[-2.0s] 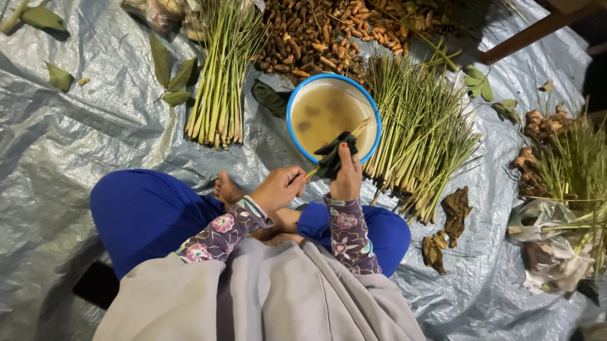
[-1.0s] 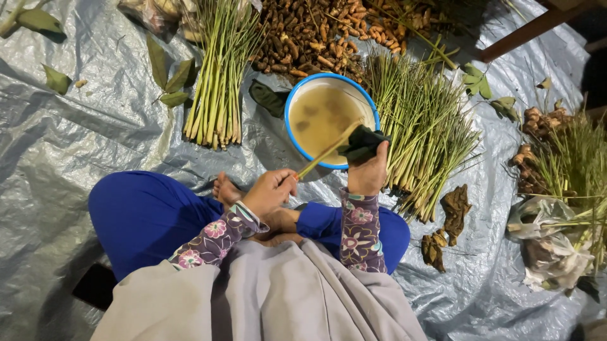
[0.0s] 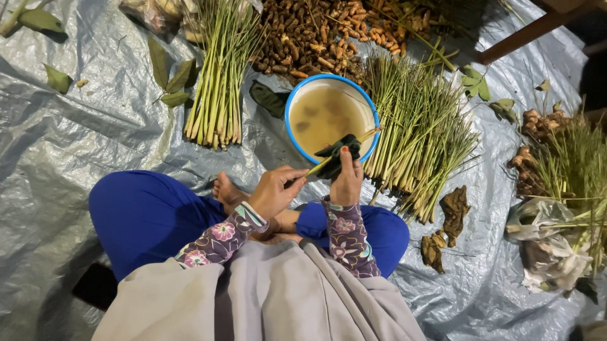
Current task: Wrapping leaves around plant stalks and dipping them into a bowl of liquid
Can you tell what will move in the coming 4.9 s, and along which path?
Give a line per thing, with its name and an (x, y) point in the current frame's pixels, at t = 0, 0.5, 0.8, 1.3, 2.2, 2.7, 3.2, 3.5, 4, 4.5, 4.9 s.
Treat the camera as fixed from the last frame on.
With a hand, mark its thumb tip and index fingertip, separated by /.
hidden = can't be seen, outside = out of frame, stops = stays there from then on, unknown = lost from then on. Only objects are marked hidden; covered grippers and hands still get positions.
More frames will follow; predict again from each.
dark green cloth: (338, 154) (365, 151) (369, 152) (319, 162) (348, 156) (361, 153) (371, 154) (327, 163) (325, 161) (346, 154) (364, 149)
thick lemongrass stalk: (311, 171) (312, 178) (313, 181) (302, 163) (307, 178) (307, 179) (301, 175) (301, 161) (309, 176) (311, 184) (310, 192)
left hand: (302, 180)/(310, 169) (299, 188)/(310, 181) (302, 190)/(312, 182) (299, 170)/(300, 161) (301, 184)/(304, 183) (298, 186)/(301, 186) (292, 183)/(295, 178) (294, 167)/(299, 163) (302, 178)/(309, 182) (305, 190)/(309, 190) (303, 197)/(306, 200)
right hand: (344, 146)/(340, 144) (376, 141)/(370, 140) (385, 140)/(373, 141) (339, 154)/(327, 146) (355, 149)/(353, 146) (371, 144)/(366, 142) (394, 146)/(381, 139) (346, 158)/(335, 148) (330, 154)/(325, 154) (355, 144)/(348, 143) (375, 141)/(368, 140)

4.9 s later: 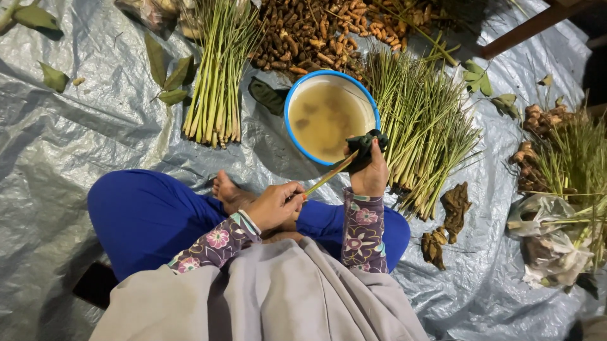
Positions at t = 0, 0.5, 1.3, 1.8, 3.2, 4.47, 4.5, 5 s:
dark green cloth: (365, 147) (368, 149) (326, 161) (330, 158) (370, 145) (366, 139) (370, 137) (368, 150)
thick lemongrass stalk: (310, 190) (309, 190) (301, 157) (312, 175) (311, 180) (320, 175) (321, 174) (307, 164)
left hand: (303, 196)/(306, 198) (300, 196)/(304, 198) (293, 163)/(298, 168) (307, 175)/(310, 181) (300, 187)/(304, 189) (313, 178)/(317, 189) (313, 178)/(317, 189) (296, 170)/(291, 173)
right hand: (376, 138)/(368, 138) (375, 144)/(374, 143) (347, 151)/(331, 148) (335, 147)/(329, 147) (392, 139)/(381, 131) (379, 127)/(370, 125) (384, 126)/(373, 124) (382, 136)/(374, 137)

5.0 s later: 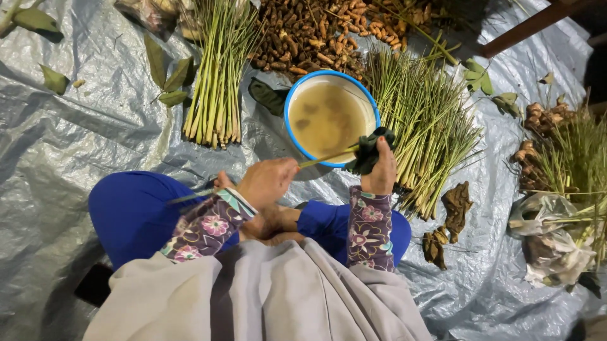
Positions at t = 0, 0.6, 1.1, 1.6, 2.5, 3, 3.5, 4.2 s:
dark green cloth: (369, 150) (331, 179) (307, 181) (306, 183) (318, 158) (335, 151) (345, 145) (363, 141)
thick lemongrass stalk: (307, 164) (295, 133) (250, 97) (271, 76) (344, 126) (342, 145) (331, 158) (330, 164)
left hand: (297, 170)/(292, 173) (273, 130)/(273, 108) (300, 162)/(299, 155) (278, 139)/(281, 137) (302, 178)/(307, 181) (295, 189)/(302, 188) (286, 194)/(292, 195) (266, 203)/(272, 207)
right hand: (383, 135)/(375, 137) (339, 166)/(333, 168) (309, 171)/(308, 167) (310, 175)/(311, 172) (321, 150)/(318, 153) (346, 138)/(341, 140) (354, 135)/(349, 136) (375, 127)/(369, 131)

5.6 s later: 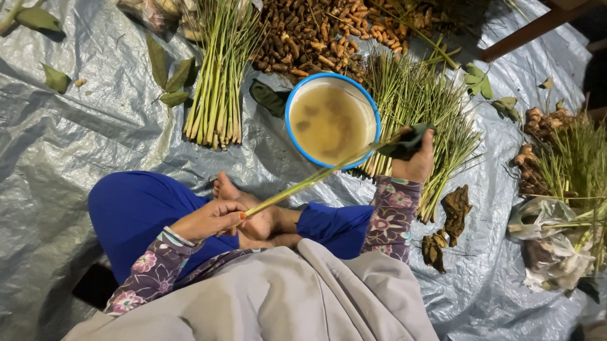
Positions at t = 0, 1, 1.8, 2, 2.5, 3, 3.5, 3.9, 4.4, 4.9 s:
dark green cloth: (406, 141) (304, 171) (332, 155) (337, 151) (361, 146) (374, 139) (389, 134) (408, 128) (379, 172) (354, 182)
thick lemongrass stalk: (321, 175) (333, 126) (336, 149) (334, 157) (337, 166) (333, 170) (333, 171) (327, 168) (255, 72) (240, 60)
left hand: (244, 216)/(249, 221) (296, 186)/(294, 179) (301, 208)/(298, 198) (300, 208)/(296, 200) (286, 220)/(283, 212) (273, 223)/(271, 214) (269, 221)/(268, 213) (263, 217)/(262, 208) (241, 150)/(233, 147) (244, 119)/(238, 119)
right hand: (435, 129)/(422, 128) (311, 160)/(305, 164) (342, 143)/(336, 146) (347, 140)/(341, 143) (375, 133)/(369, 133) (390, 127)/(382, 126) (407, 121)/(398, 121) (431, 118)/(420, 119) (395, 159)/(391, 161) (365, 174)/(355, 171)

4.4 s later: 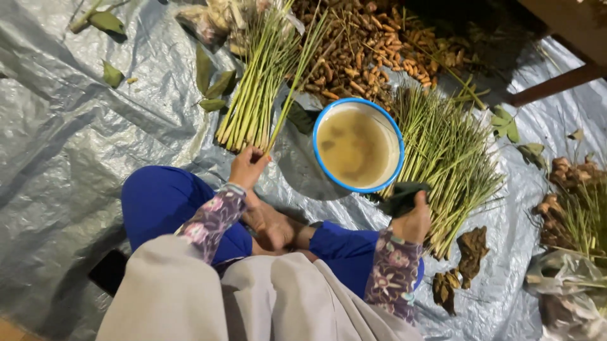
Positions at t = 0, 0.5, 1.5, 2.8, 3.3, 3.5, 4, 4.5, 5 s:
dark green cloth: (403, 198) (373, 205) (367, 207) (402, 206) (416, 238) (379, 244) (344, 239) (360, 220) (350, 219)
thick lemongrass stalk: (293, 89) (279, 76) (283, 91) hidden hidden hidden hidden hidden hidden
thin lemongrass stalk: hidden hidden hidden (437, 174) (436, 185) (424, 189) (399, 169) (391, 155) (401, 181)
left hand: (269, 159)/(262, 155) (274, 131)/(268, 130) (277, 141)/(266, 134) (292, 208)/(297, 192) (309, 208)/(312, 196) (342, 210)/(345, 205) (359, 216)/(363, 212) (347, 213)/(349, 214) (338, 222)/(343, 220)
right hand: (421, 188)/(416, 189) (385, 198)/(375, 194) (378, 200)/(373, 196) (400, 201)/(409, 206) (433, 225)/(424, 224) (395, 228)/(392, 230) (334, 233)/(337, 234) (379, 216)/(366, 204) (361, 214)/(358, 209)

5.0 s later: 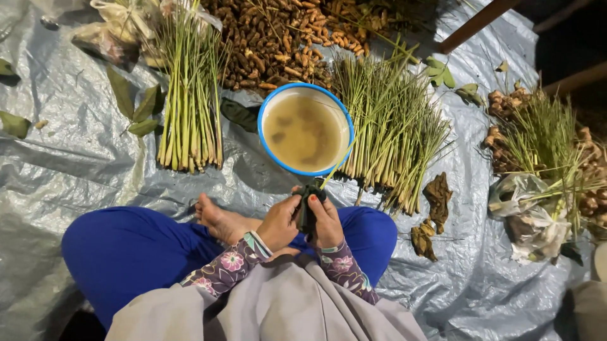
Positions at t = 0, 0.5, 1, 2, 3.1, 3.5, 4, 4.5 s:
dark green cloth: (309, 206) (320, 199) (334, 192) (323, 193) (328, 185) (335, 185) (348, 179) (357, 173)
thin lemongrass stalk: (345, 156) (347, 171) (346, 185) (348, 170) (350, 172) (349, 175) (346, 177) (341, 183)
left hand: (297, 213)/(301, 209) (301, 214)/(301, 218) (298, 234)/(297, 230) (302, 209)/(301, 216) (301, 207)/(304, 204) (301, 211)/(308, 210) (293, 222)/(300, 219) (288, 223)/(295, 221)
right hand: (318, 198)/(314, 194) (324, 188)/(314, 183) (339, 179)/(329, 173) (330, 182)/(317, 177) (336, 174)/(328, 170) (344, 172)/(340, 174) (360, 168)/(355, 170) (372, 162)/(364, 164)

